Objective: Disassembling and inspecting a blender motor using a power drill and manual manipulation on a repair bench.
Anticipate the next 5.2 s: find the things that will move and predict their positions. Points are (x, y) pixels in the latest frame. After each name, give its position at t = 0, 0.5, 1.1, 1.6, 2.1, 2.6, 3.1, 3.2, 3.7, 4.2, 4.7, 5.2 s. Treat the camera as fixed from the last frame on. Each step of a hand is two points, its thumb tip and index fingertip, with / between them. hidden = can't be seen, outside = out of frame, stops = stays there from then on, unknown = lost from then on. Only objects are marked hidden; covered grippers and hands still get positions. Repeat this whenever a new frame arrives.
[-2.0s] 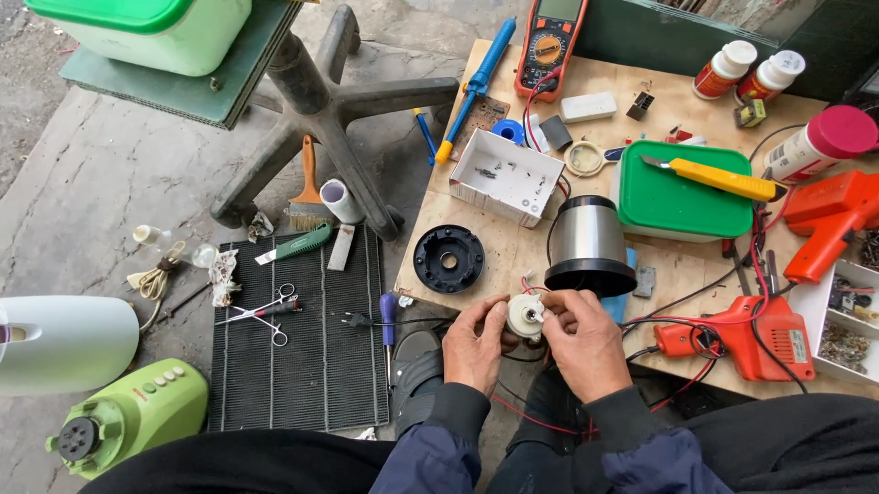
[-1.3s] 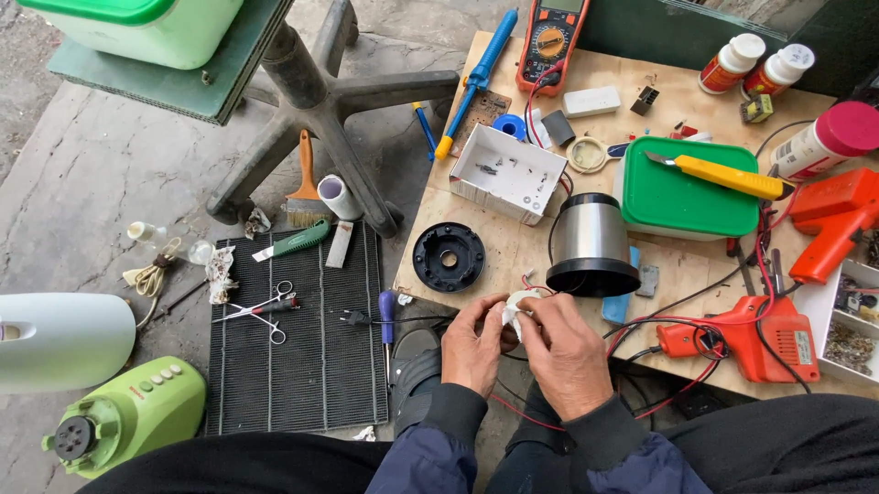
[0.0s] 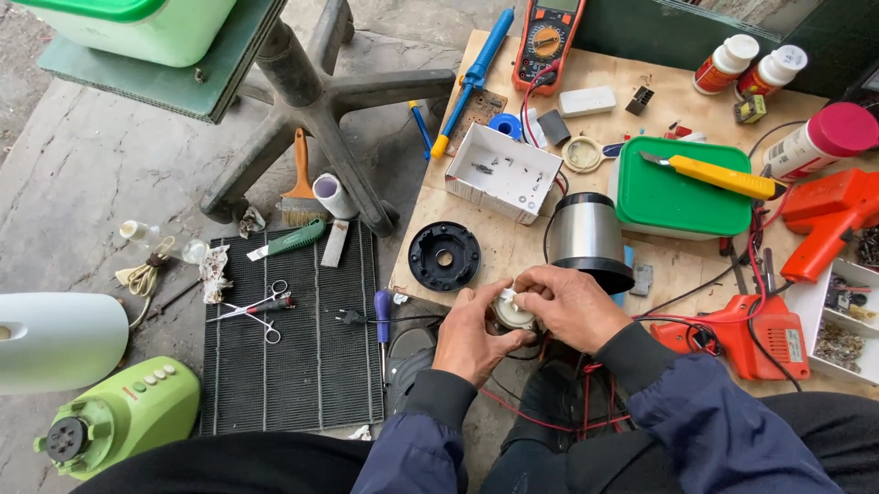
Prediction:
blender motor with cream plastic end: (512, 313) (494, 313) (495, 323) (501, 308) (510, 306) (486, 308) (489, 314) (484, 323) (483, 317) (500, 304) (497, 288) (506, 272)
crumpled white wiping tissue: (508, 298) (532, 276) (500, 292) (512, 293) (524, 294) (537, 295) (489, 290) (479, 301) (495, 281) (480, 243) (373, 172) (373, 172)
left hand: (529, 333)/(507, 281) (516, 337)/(482, 296) (514, 344)/(490, 307) (506, 330)/(487, 286) (508, 330)/(499, 288) (504, 329)/(468, 294) (519, 342)/(477, 299) (517, 336)/(477, 307) (499, 321)/(469, 304) (495, 301)/(476, 298) (480, 287)/(467, 292) (490, 272)/(479, 279)
right hand: (523, 299)/(516, 292) (548, 289)/(548, 280) (510, 304)/(510, 304) (512, 329)/(513, 326) (511, 330)/(514, 328) (542, 318)/(543, 309) (508, 300)/(506, 303) (501, 305)/(499, 309) (521, 283)/(511, 277) (481, 238)/(473, 236) (502, 111)/(492, 68) outside

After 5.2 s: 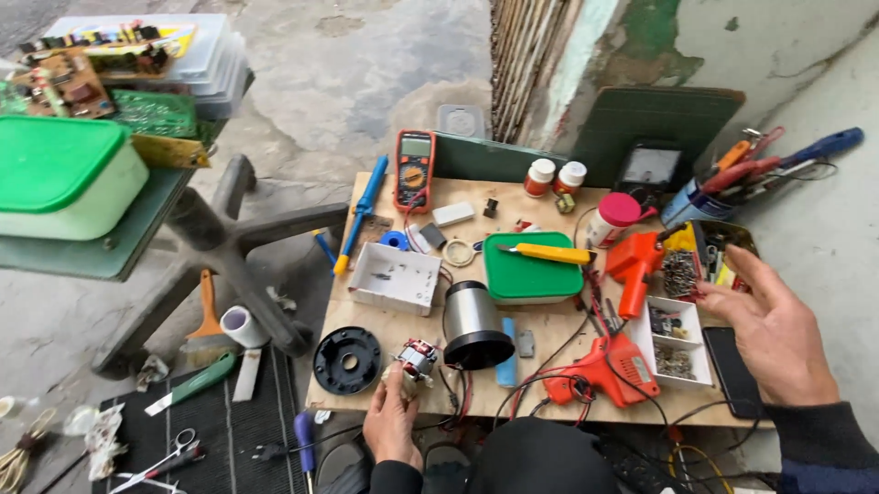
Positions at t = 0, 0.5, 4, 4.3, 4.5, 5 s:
blender motor with cream plastic end: (413, 364) (429, 351) (419, 361) stops
folded white tissue piece: hidden hidden (468, 355) (433, 355) (396, 364) (352, 407)
right hand: (710, 288)/(728, 251) (745, 306)/(768, 285) (480, 373)/(473, 347) (511, 384)/(504, 360) (651, 397)/(630, 362) (519, 397)/(503, 380)

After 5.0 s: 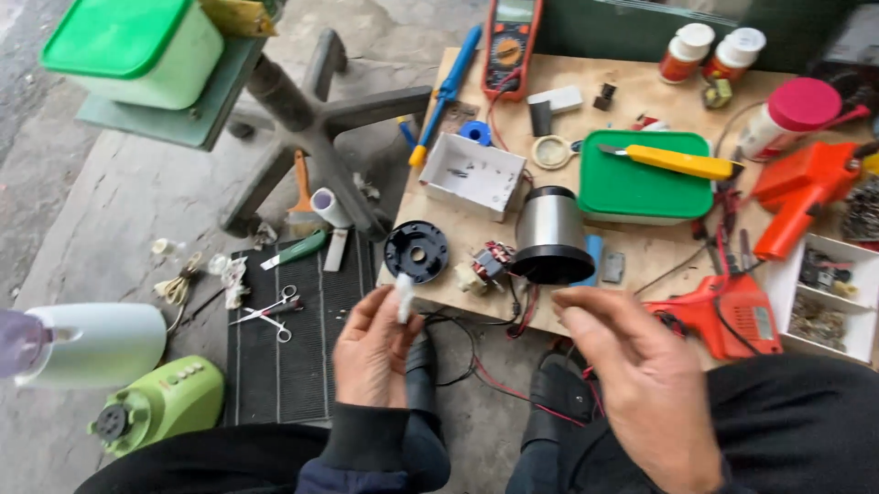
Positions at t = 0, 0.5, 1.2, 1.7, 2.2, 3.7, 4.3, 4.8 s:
blender motor with cream plastic end: (485, 266) (485, 266) (485, 266) (485, 266) (485, 266) (479, 270) (467, 277) (463, 301)
folded white tissue piece: (404, 296) (398, 318) (412, 327) (414, 327) (401, 338) (452, 316) (469, 312) (368, 239)
small stained paper scrap: hidden (388, 296) (388, 296) (370, 276) (349, 254) hidden hidden hidden
left hand: (401, 298)/(394, 289) (466, 332)/(468, 309) (411, 325)/(419, 324) (394, 299)/(393, 293) (354, 258)/(361, 256) (480, 297)/(450, 267) (478, 294)/(448, 274) (457, 322)/(449, 307)
right hand: (569, 324)/(555, 303) (474, 342)/(463, 320) (481, 326)/(487, 316) (457, 340)/(460, 342) (447, 340)/(447, 345) (498, 323)/(503, 319) (517, 314)/(521, 312) (488, 252)/(494, 221)

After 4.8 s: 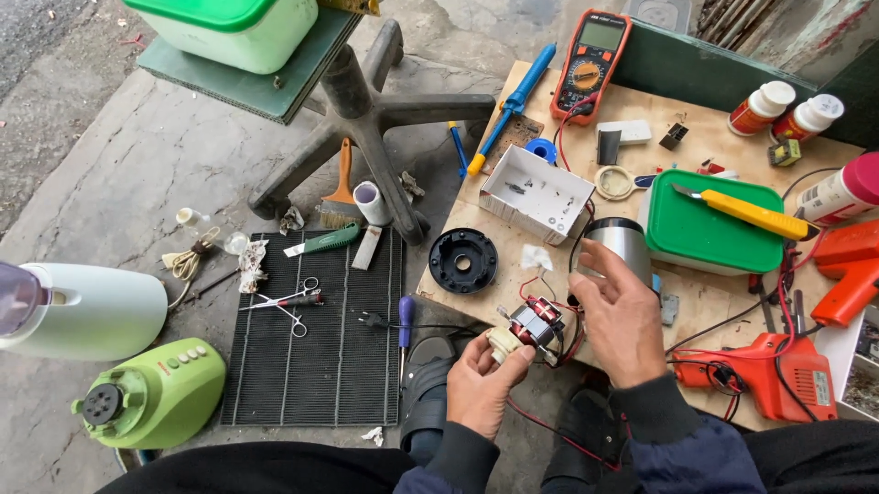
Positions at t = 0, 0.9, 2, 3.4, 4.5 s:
blender motor with cream plastic end: (527, 328) (522, 352) (516, 358) (523, 348) (523, 348)
left hand: (525, 351)/(504, 330) (517, 371)/(505, 358) (513, 358)/(497, 376) (524, 372)/(498, 335) (530, 370)/(495, 330)
right hand: (576, 282)/(581, 250) (570, 362)/(561, 353) (550, 354)/(545, 353) (553, 365)/(548, 359) (558, 370)/(550, 362)

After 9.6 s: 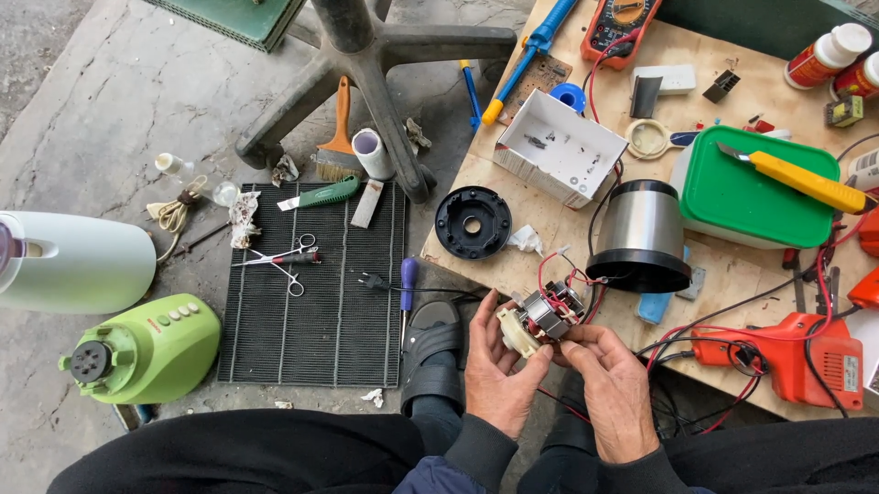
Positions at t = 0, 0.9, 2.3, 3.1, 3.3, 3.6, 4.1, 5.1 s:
blender motor with cream plastic end: (541, 317) (527, 294) (530, 295) (533, 304) (533, 303) (538, 304) (545, 305) (576, 311)
left hand: (547, 352)/(495, 295) (514, 301)/(529, 302) (520, 300)/(541, 302) (511, 294)/(564, 310) (510, 295)/(566, 310) (516, 293)/(563, 308) (567, 332)/(554, 325) (574, 359)/(534, 305)
right hand: (566, 345)/(561, 334) (587, 338)/(584, 312) (593, 346)/(584, 326) (578, 340)/(588, 310) (577, 341)/(585, 310) (571, 341)/(575, 309) (597, 302)/(582, 288) (604, 311)/(596, 286)

